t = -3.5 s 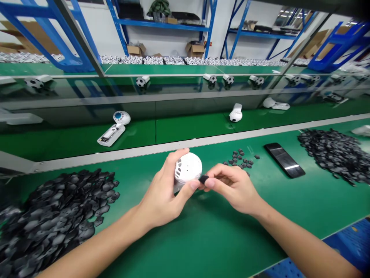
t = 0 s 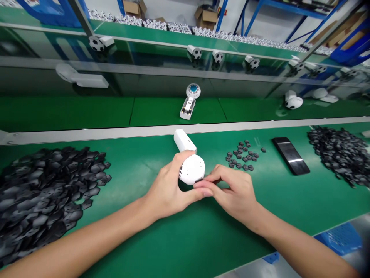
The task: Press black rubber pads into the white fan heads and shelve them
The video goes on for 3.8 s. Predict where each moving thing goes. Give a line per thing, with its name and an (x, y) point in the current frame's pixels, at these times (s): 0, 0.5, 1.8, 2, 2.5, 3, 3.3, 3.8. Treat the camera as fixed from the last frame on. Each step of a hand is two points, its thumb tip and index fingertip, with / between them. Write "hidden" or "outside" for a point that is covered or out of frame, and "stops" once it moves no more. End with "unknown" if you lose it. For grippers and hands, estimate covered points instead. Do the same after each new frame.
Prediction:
white handheld fan: (190, 160) (192, 156) (184, 148) (184, 148) (187, 148) (181, 151) (185, 151) (180, 147)
black rubber pad: hidden hidden (196, 175) (195, 177) (195, 179) (195, 177) (197, 177) (186, 173)
left hand: (207, 190)/(195, 153) (193, 172)/(189, 152) (204, 190)/(200, 164) (205, 186)/(199, 165) (202, 185)/(200, 171) (204, 185)/(200, 167) (204, 183)/(202, 170) (195, 174)/(178, 136)
right hand: (197, 184)/(205, 187) (236, 150)/(230, 149) (194, 178)/(199, 180) (194, 177)/(201, 183) (195, 178)/(199, 183) (197, 178)/(200, 180) (201, 177)/(203, 180) (227, 159)/(230, 159)

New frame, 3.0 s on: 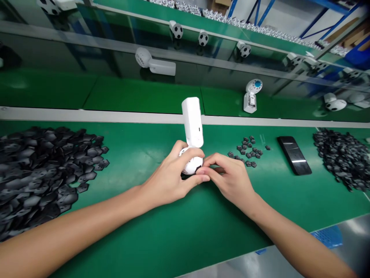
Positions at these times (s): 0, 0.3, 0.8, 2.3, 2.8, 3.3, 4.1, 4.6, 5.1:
white handheld fan: (193, 137) (195, 138) (188, 132) (220, 148) (226, 164) (261, 168) (241, 82) stops
white handheld fan: hidden hidden hidden (52, 51) (52, 51) (52, 51) (110, 41) (176, 105) (176, 164)
black rubber pad: (198, 169) (201, 169) (190, 164) hidden hidden hidden hidden hidden hidden
left hand: (207, 177)/(205, 159) (208, 176)/(207, 162) (199, 166)/(183, 124) (206, 179)/(203, 152) (208, 180)/(205, 158) (222, 181)/(222, 152) (151, 63)/(143, 51) (169, 86)/(163, 73) (171, 117)/(176, 123)
right hand: (201, 170)/(203, 172) (205, 169)/(206, 172) (232, 153)/(234, 154) (199, 171)/(201, 167) (204, 175)/(210, 183) (213, 168)/(214, 170) (236, 138)/(226, 150) (207, 163)/(222, 125) (202, 181)/(192, 168)

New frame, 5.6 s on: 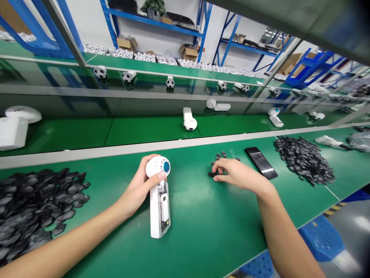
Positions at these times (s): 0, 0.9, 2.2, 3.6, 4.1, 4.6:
white handheld fan: (159, 193) (154, 204) (151, 202) (162, 179) (159, 174) (152, 167)
black rubber pad: (212, 175) (174, 180) (198, 191) (178, 185) hidden hidden
left hand: (164, 172)/(160, 159) (171, 171)/(172, 163) (172, 176)/(170, 165) (185, 198)/(172, 161) (176, 184)/(168, 168) (165, 187)/(165, 153)
right hand: (215, 178)/(214, 175) (173, 184)/(178, 183) (198, 192)/(197, 188) (171, 192)/(182, 194) (205, 156)/(206, 165) (212, 161)/(213, 163)

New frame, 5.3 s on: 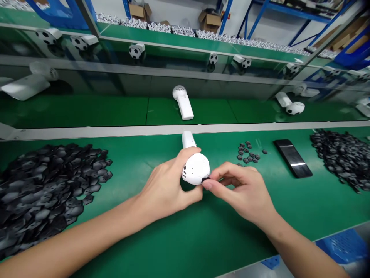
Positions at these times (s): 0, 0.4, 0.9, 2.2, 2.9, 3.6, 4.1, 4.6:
white handheld fan: (194, 161) (193, 163) (184, 160) (190, 143) (192, 152) (195, 153) (189, 147) (187, 143)
black rubber pad: hidden hidden hidden (196, 175) (191, 177) (190, 186) (187, 176) (188, 172)
left hand: (199, 186)/(199, 153) (211, 191)/(197, 155) (193, 174)/(189, 155) (194, 181)/(198, 160) (200, 177)/(199, 169) (197, 186)/(197, 150) (196, 176)/(182, 138) (195, 173)/(185, 140)
right hand: (203, 183)/(208, 184) (199, 184)/(209, 188) (252, 143)/(250, 145) (194, 178)/(200, 180) (224, 150)/(216, 154) (243, 151)/(239, 147) (239, 153)/(238, 152) (238, 149)/(236, 150)

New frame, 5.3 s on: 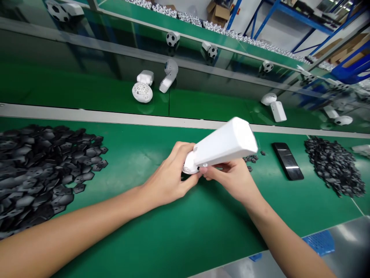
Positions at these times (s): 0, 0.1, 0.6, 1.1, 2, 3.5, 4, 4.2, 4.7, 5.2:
white handheld fan: (220, 147) (223, 152) (226, 166) (228, 161) (57, 79) stops
handful of black rubber pads: hidden hidden hidden hidden hidden hidden (86, 137) (118, 143) (134, 148) (130, 147)
left hand: (198, 173)/(201, 152) (198, 176)/(201, 152) (208, 183)/(202, 160) (207, 183)/(207, 160) (106, 99)/(98, 74) unknown
right hand: (200, 169)/(202, 166) (199, 170)/(200, 164) (201, 174)/(197, 179) (201, 171)/(203, 173) (208, 159)/(214, 137) outside/(24, 150) (52, 123)/(86, 134) (98, 118)/(112, 135) (139, 127)/(138, 128) (137, 152)/(134, 145)

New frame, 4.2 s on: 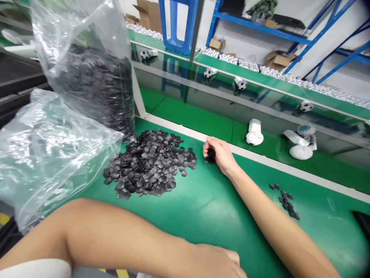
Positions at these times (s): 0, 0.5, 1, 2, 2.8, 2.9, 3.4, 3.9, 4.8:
handful of black rubber pads: (210, 156) (214, 162) (212, 161) (215, 159) (225, 161) (225, 161) (225, 161) (225, 161) (226, 193)
right hand: (206, 137)/(206, 149) (226, 150)/(219, 149) (212, 166)/(211, 160) (214, 163)/(213, 165) (229, 160)/(223, 159) (226, 159)/(219, 156) (215, 152)/(214, 154) (220, 145)/(214, 146) (211, 197)/(207, 174)

